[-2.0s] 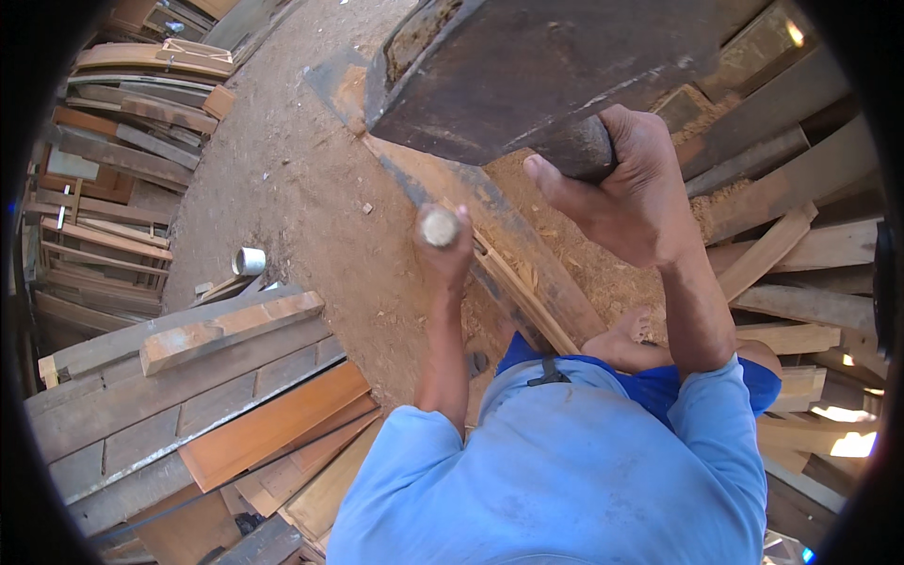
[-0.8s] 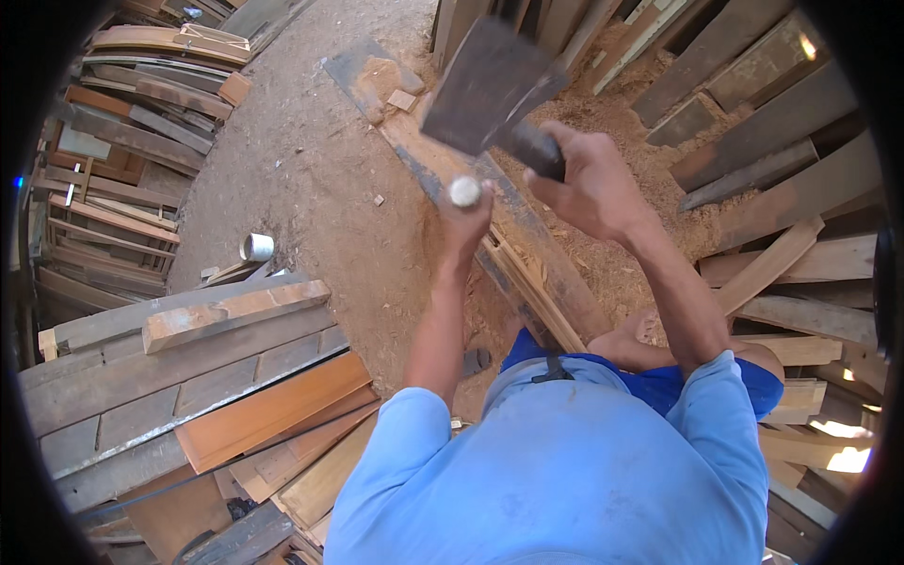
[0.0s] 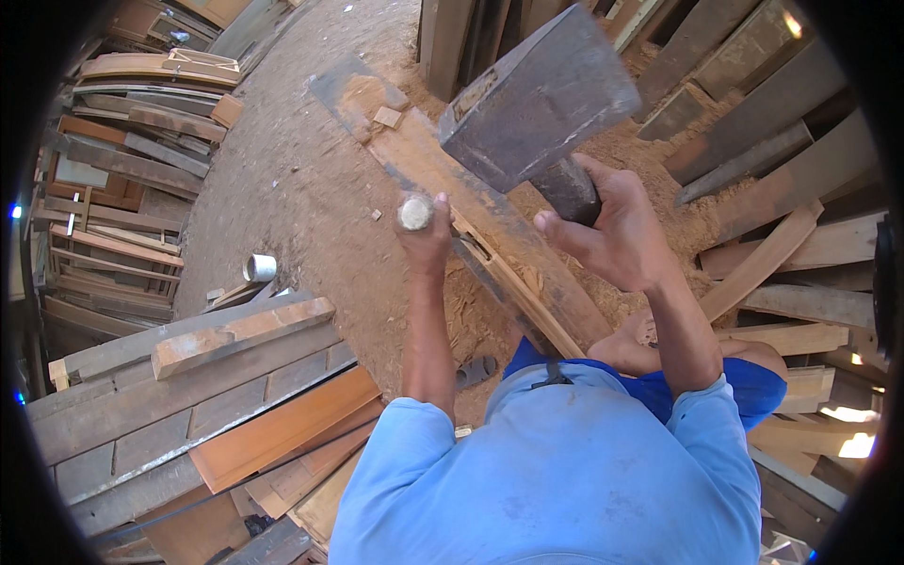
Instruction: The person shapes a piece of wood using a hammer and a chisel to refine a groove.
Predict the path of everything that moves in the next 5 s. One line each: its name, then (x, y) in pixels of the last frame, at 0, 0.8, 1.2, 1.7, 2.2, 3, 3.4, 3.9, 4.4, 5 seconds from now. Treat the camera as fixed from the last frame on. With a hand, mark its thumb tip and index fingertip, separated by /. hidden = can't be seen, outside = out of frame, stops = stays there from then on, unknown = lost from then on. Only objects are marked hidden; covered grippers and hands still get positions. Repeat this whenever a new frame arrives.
hatchet-shaped hammer with dark handle: (548, 134) (497, 195) (596, 190) (596, 229) (610, 205) (697, 266) (678, 268) (662, 262) (647, 273) (641, 281)
wide-blade chisel: (417, 216) (431, 208) (406, 192) (582, 257) (584, 225) (586, 184) stops
left hand: (443, 198)/(434, 205) (470, 204)/(458, 187) (433, 200)/(413, 173) (591, 308)/(605, 276) (509, 257)/(458, 245) (511, 258)/(463, 240) (507, 257)/(461, 238) (514, 258)/(464, 241) (519, 252)/(469, 237) (518, 249)/(468, 234)
right hand: (550, 218)/(546, 184) (533, 244)/(535, 222) (561, 248)/(564, 233) (578, 245)/(575, 237) (625, 226)/(626, 214) (681, 283)/(684, 274) (660, 285)/(665, 278) (647, 283)/(653, 280) (629, 297)/(638, 293) (622, 309)/(631, 305)

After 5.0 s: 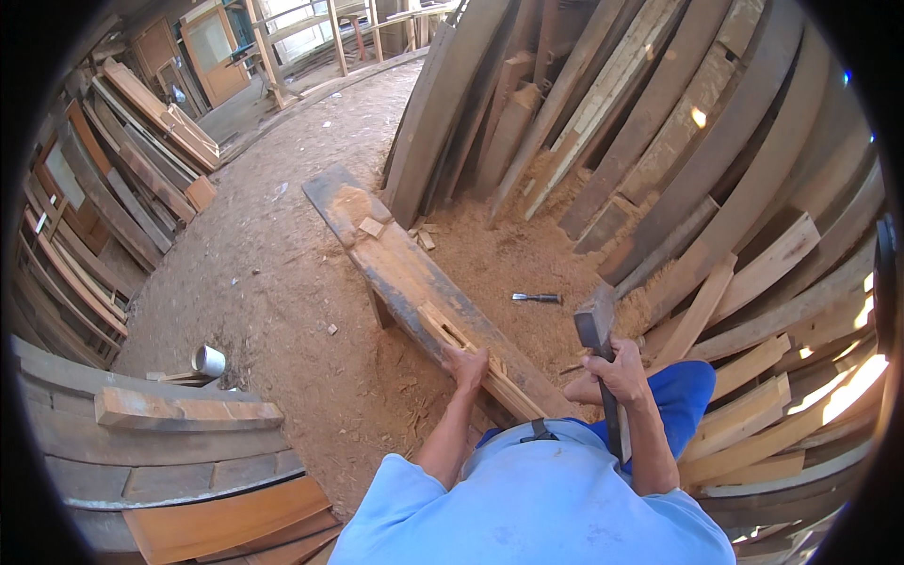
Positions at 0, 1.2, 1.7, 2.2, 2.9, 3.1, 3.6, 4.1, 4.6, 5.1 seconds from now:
hatchet-shaped hammer with dark handle: (597, 336) (624, 366) (594, 294) (607, 228) (459, 224) (521, 143) (549, 142) (520, 235) (653, 251) (705, 261)
narrow chisel with pale wooden handle: hidden (552, 295) (445, 267) (429, 279) (439, 286) (457, 289) (455, 307) (444, 278) (525, 389) (425, 266)
left hand: (482, 348)/(437, 338) (558, 300)/(551, 289) (467, 262)/(459, 263) (441, 271)/(433, 265) (462, 285)/(454, 275) (477, 298)/(472, 287) (477, 313)/(470, 303) (462, 276)/(460, 273) (534, 389)/(535, 375) (447, 249)/(442, 253)
right hand: (586, 360)/(592, 357) (609, 393)/(609, 381) (570, 335)/(577, 329) (572, 278)/(580, 270) (503, 245)/(503, 236) (522, 176)/(522, 165) (527, 179)/(529, 155) (536, 297)/(534, 279) (611, 297)/(619, 292) (634, 270)/(651, 252)

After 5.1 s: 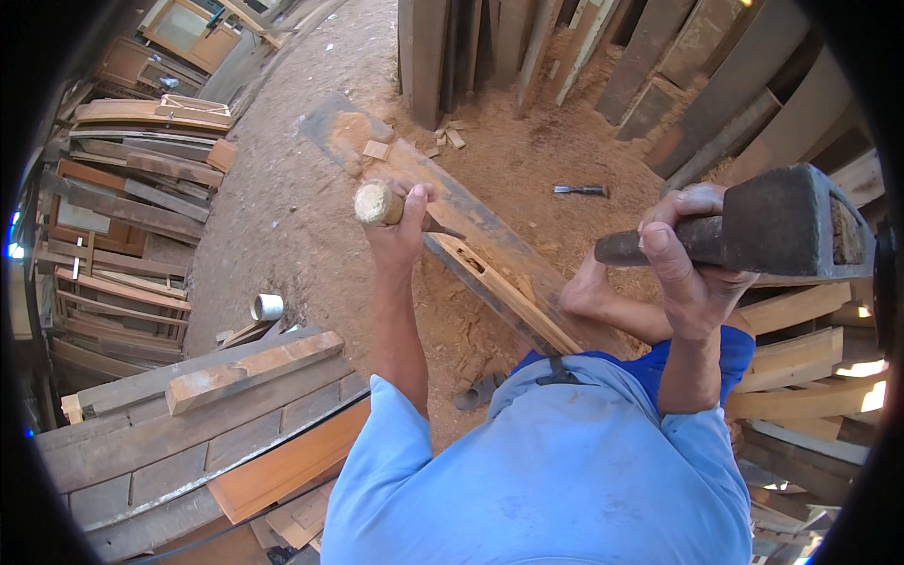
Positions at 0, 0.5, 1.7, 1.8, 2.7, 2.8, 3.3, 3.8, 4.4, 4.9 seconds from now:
hatchet-shaped hammer with dark handle: (763, 229) (756, 194) (646, 24) (699, 13) (502, 189) (532, 242) (574, 268) (565, 270) (644, 163) (470, 183)
narrow chisel with pale wooden handle: (395, 212) (408, 201) (417, 201) (440, 204) (443, 230) (399, 191) (402, 207) (389, 208) (395, 214) (455, 237)
left hand: (419, 186)/(414, 191) (434, 188)/(431, 196) (443, 192)/(437, 201) (463, 195)/(456, 200) (460, 210)/(445, 209) (411, 168)/(403, 175) (392, 183)/(391, 190) (374, 177)/(375, 176) (412, 193)/(401, 195) (480, 222)/(471, 222)
right hand: (649, 225)/(677, 197) (649, 209)/(674, 183) (547, 40)/(561, 22) (508, 42)/(522, 26) (492, 242)/(503, 234) (500, 260)/(510, 254) (527, 274)/(537, 269) (526, 275)/(533, 266) (545, 192)/(565, 178) (512, 204)/(514, 180)

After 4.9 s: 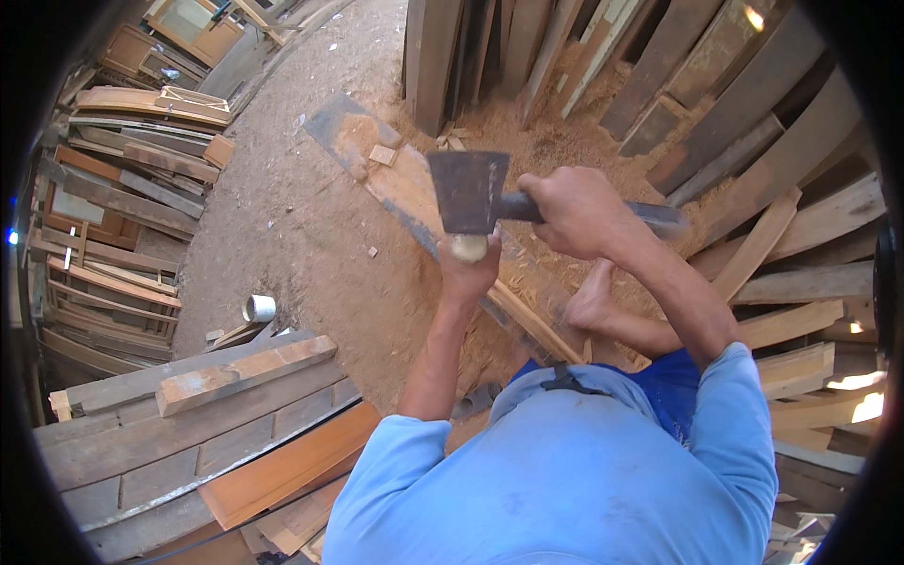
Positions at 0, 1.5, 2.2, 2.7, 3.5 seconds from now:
hatchet-shaped hammer with dark handle: (492, 198) (695, 190) (592, 114) (404, 90) (468, 200)
narrow chisel with pale wooden handle: (469, 250) (405, 232) (400, 232) (438, 238) (462, 262)
left hand: (494, 236)/(486, 235) (432, 211)/(415, 208) (422, 211)/(410, 214) (461, 221)/(450, 224) (484, 238)/(470, 218)
right hand: (533, 222)/(535, 198) (603, 247)/(622, 239) (531, 182)/(549, 154) (429, 145)/(425, 119) (520, 221)/(518, 198)

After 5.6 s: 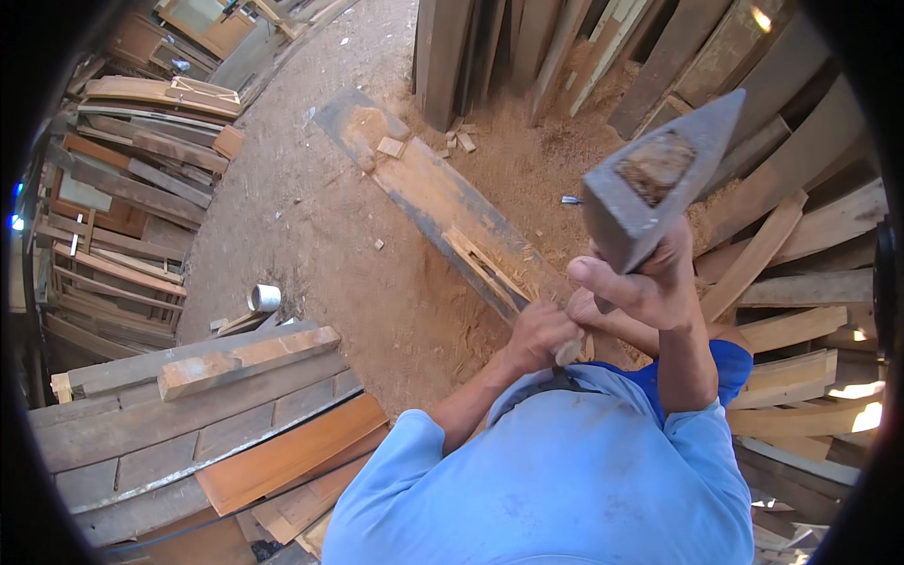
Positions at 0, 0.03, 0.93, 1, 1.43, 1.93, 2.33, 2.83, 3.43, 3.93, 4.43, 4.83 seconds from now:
hatchet-shaped hammer with dark handle: (650, 191) (664, 190) (762, 222) (760, 218) (506, 166) (589, 297) (602, 296) (622, 240) (669, 266) (619, 225) (622, 249) (629, 391)
narrow chisel with pale wooden handle: (551, 339) (552, 341) (411, 208) (413, 209) (448, 241) (401, 188) (445, 191) (587, 265) (623, 246) (587, 237) stops
long grooved wood piece with mortises: (494, 275) (494, 275) (494, 275) (494, 275) (494, 275) (494, 275) (494, 275) (494, 275) (516, 301) (536, 313) (626, 407) (641, 451)
left hand: (569, 339)/(570, 334) (571, 345)/(573, 340) (443, 184)/(429, 185) (450, 190)/(438, 193) (479, 217)/(464, 219) (422, 167)/(420, 173) (485, 155)/(476, 160) (612, 321)/(632, 301) (500, 294)/(506, 282) (502, 296)/(507, 281) (498, 299)/(505, 279) (472, 310)/(484, 284)
right hand: (583, 272)/(586, 239) (591, 272)/(594, 238) (646, 244)/(662, 221) (648, 231)/(666, 214) (532, 211)/(537, 188) (555, 284)/(559, 277) (559, 293)/(564, 282) (597, 255)/(586, 244) (642, 247)/(645, 253) (577, 228)/(583, 231) (578, 254)/(601, 237) (587, 383)/(626, 362)

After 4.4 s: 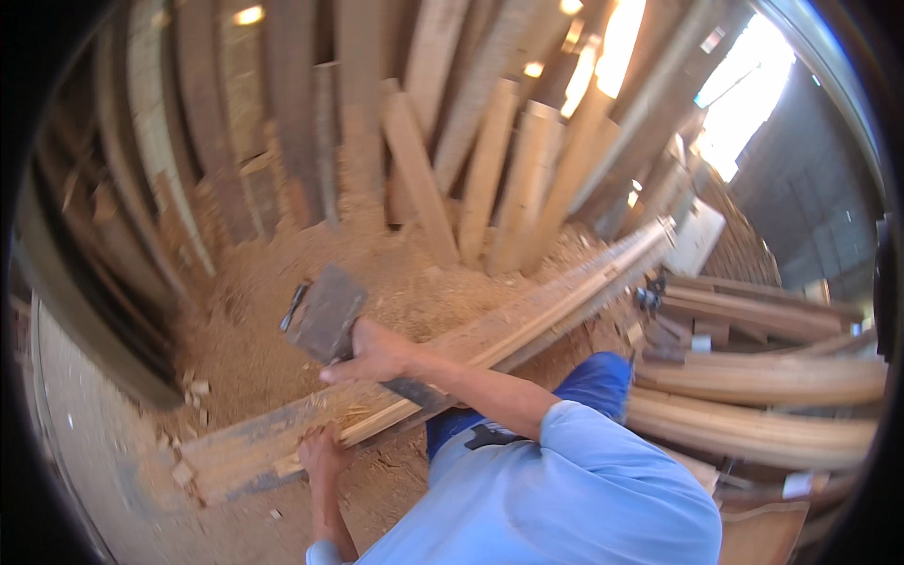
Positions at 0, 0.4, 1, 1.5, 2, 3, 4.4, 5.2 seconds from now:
hatchet-shaped hammer with dark handle: (339, 325) (478, 361) (513, 488) (428, 514) (430, 521) (416, 501) (445, 499) (395, 385)
long grooved wood piece with mortises: (494, 353) (535, 331) (492, 430) (477, 435) (487, 433) (505, 415) (461, 396) (404, 417)
left hand: (353, 442)/(336, 430) (358, 469)/(336, 450) (405, 497)/(416, 509) (382, 496)/(398, 507) (385, 497)/(398, 509) (382, 496)/(395, 505) (307, 453)/(300, 435) (280, 474)/(274, 460)
right hand: (328, 375)/(321, 339) (455, 405)/(447, 360) (504, 506)/(507, 495) (438, 531)/(447, 524) (430, 535)/(438, 526) (420, 521)/(431, 514) (439, 514)/(445, 517) (414, 406)/(414, 388)

